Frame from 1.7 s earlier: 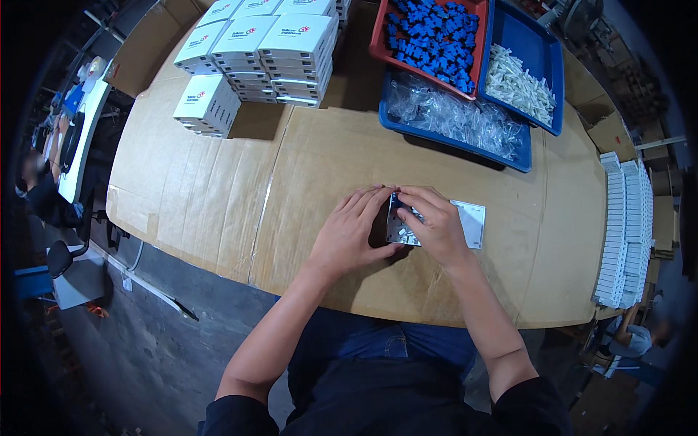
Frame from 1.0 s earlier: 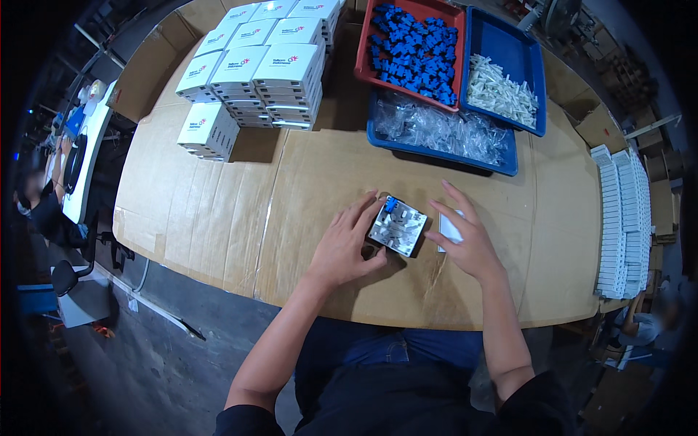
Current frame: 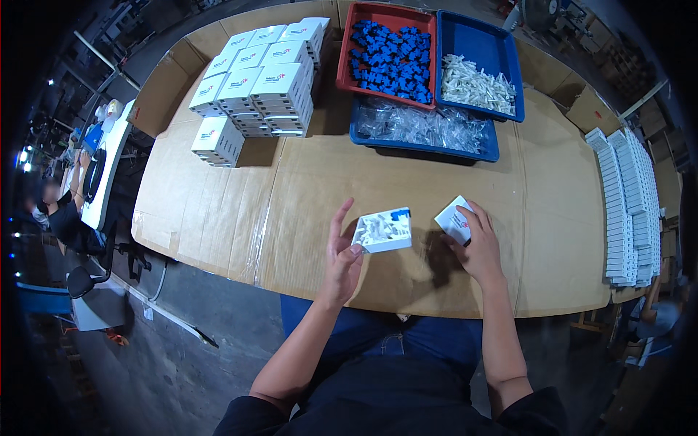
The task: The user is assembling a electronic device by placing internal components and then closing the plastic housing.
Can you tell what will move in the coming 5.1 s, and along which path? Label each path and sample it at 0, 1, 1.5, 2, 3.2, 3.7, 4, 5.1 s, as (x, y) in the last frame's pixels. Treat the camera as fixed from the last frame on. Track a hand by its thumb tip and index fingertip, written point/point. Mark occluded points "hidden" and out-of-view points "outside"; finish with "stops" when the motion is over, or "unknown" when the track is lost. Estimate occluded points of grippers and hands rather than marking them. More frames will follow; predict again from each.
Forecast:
white plastic housing base with components: (384, 230) (403, 262) (405, 264) (407, 270) (410, 268) (409, 269) (410, 269) (398, 275)
white plastic housing lid with logo: (456, 220) (421, 231) (410, 246) (404, 256) (409, 249) (406, 255) (407, 255) (401, 268)
left hand: (361, 247)/(345, 201) (369, 237)/(418, 240) (369, 240)/(414, 239) (380, 242)/(421, 244) (381, 242)/(421, 244) (381, 244)/(421, 245) (383, 244)/(423, 244) (373, 242)/(410, 243)
right hand: (451, 236)/(464, 208) (439, 225)/(403, 213) (413, 248)/(392, 233) (406, 258)/(392, 247) (411, 250)/(397, 242) (408, 256)/(395, 245) (408, 255)/(397, 244) (401, 279)/(390, 248)

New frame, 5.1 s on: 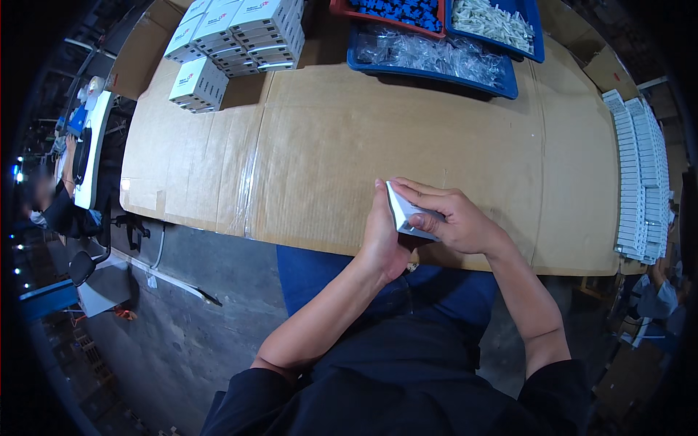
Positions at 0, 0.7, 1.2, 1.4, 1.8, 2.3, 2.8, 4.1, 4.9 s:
white plastic housing base with components: (406, 219) (412, 206) (404, 195) (420, 188) (429, 201) (430, 219) (429, 217) (428, 204) (424, 175)
white plastic housing lid with logo: (410, 211) (419, 212) (413, 204) (419, 200) (429, 212) (429, 231) (429, 228) (424, 215) (426, 165)
left hand: (377, 181)/(418, 183) (418, 228)/(424, 180) (420, 223)/(419, 173) (404, 209)/(383, 160) (419, 227)/(414, 187) (416, 240)/(418, 208) (417, 236)/(419, 205) (414, 226)/(410, 191) (412, 200)/(404, 176)
right hand: (411, 224)/(396, 188) (446, 203)/(438, 179) (432, 217)/(430, 188) (433, 217)/(443, 177) (433, 227)/(443, 179) (439, 240)/(447, 205) (436, 236)/(447, 207) (432, 230)/(443, 199) (459, 193)/(465, 159)

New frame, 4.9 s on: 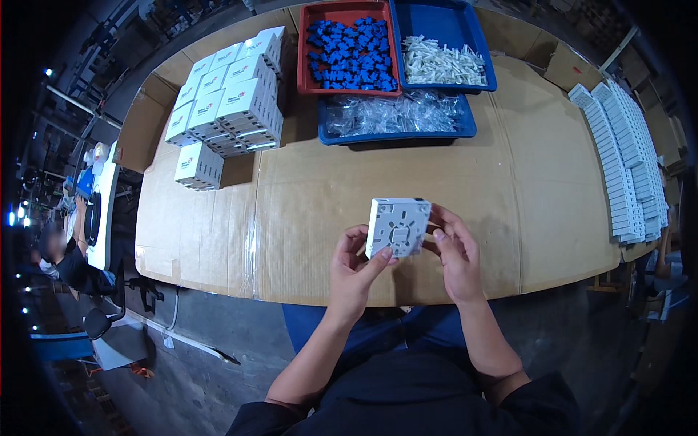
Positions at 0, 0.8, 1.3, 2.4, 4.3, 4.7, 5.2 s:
white plastic housing base with components: (397, 228) (551, 207) (642, 227) (644, 205) hidden hidden hidden
white plastic housing lid with logo: (397, 219) (552, 205) (643, 226) (645, 204) hidden hidden hidden
white plastic housing box with logo: hidden hidden hidden hidden (285, 40) (263, 1) outside
left hand: (388, 251)/(380, 232) (405, 263)/(401, 237) (414, 258)/(407, 236) (394, 266)/(397, 247) (356, 261)/(346, 247) (356, 260)/(347, 247) (328, 253)/(322, 244)
right hand: (429, 238)/(433, 205) (556, 211)/(554, 200) (643, 228)/(643, 231) (645, 213)/(652, 216) (282, 32)/(292, 29) outside outside

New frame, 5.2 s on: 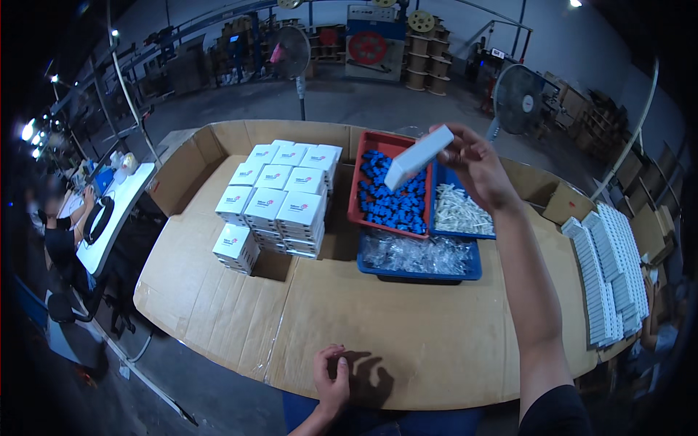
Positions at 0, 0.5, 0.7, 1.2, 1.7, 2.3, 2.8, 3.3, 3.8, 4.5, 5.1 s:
white plastic housing box with logo: (419, 157) (428, 333) (411, 358) (406, 363) (402, 361) (398, 362) (396, 357) (391, 358) (393, 357) (396, 374) (393, 379)
left hand: (344, 359)/(340, 351) (405, 332)/(422, 326) (408, 350)/(419, 347) (401, 354)/(415, 358) (396, 352)/(410, 351) (393, 355)/(405, 354) (394, 354)/(387, 333) (392, 356)/(388, 333) (400, 368)/(389, 336) (416, 397)/(393, 345) (396, 398)/(392, 354)
right hand: (440, 154)/(431, 128) (439, 325)/(429, 305) (423, 355)/(420, 332) (404, 385)/(411, 347) (400, 379)/(408, 345) (403, 379)/(405, 349) (404, 371)/(404, 345) (396, 381)/(398, 354) (403, 380)/(400, 352) (397, 375)/(395, 354) (407, 380)/(388, 370)

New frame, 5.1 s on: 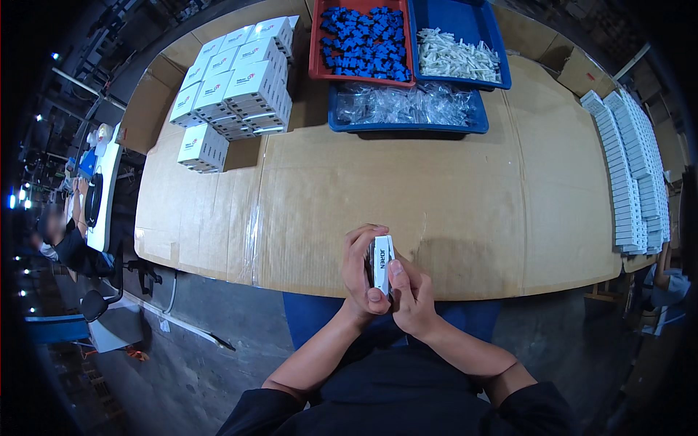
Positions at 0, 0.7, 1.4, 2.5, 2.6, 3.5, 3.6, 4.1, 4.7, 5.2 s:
white plastic housing box with logo: (381, 263) (389, 249) (396, 246) (374, 233) (372, 236) (383, 230) (380, 229) (378, 235) (387, 247) (394, 245)
left hand: (381, 291)/(376, 228) (368, 231)/(398, 216) (376, 229)/(407, 230) (371, 230)/(389, 233) (368, 232)/(387, 235) (388, 238)/(372, 199) (381, 232)/(370, 200) (373, 244)/(372, 204) (393, 281)/(368, 205) (395, 277)/(389, 210)
right hand: (398, 264)/(378, 250) (388, 283)/(390, 224) (402, 283)/(397, 223) (395, 250)/(391, 226) (393, 253)/(390, 230) (393, 252)/(391, 222) (387, 260)/(391, 219) (386, 264)/(388, 226) (408, 235)/(375, 242) (413, 236)/(389, 237)

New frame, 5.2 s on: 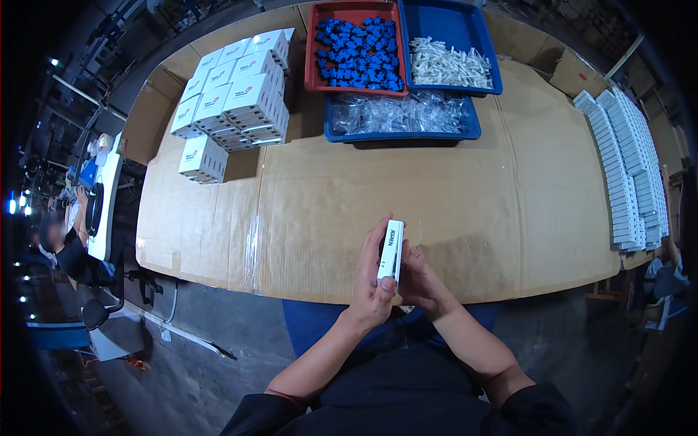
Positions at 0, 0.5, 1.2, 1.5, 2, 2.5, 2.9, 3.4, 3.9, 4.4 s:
white plastic housing box with logo: (390, 253) (388, 258) (380, 265) (377, 247) (403, 268) (406, 253) (383, 253) (382, 249) (373, 245) (390, 248)
left hand: (391, 282)/(385, 219) (409, 283)/(380, 223) (388, 286)/(370, 234) (390, 273)/(362, 220) (392, 261)/(416, 255) (417, 274)/(388, 225) (375, 252)/(376, 229) (377, 247)/(395, 251) (365, 243)/(370, 222) (395, 265)/(367, 213)
right hand: (409, 244)/(386, 246) (394, 255)/(387, 236) (393, 264)/(379, 247) (401, 266)/(388, 238) (395, 310)/(407, 245) (444, 277)/(410, 226) (398, 284)/(395, 249) (400, 268)/(397, 243) (394, 269)/(389, 240) (395, 253)/(395, 228)

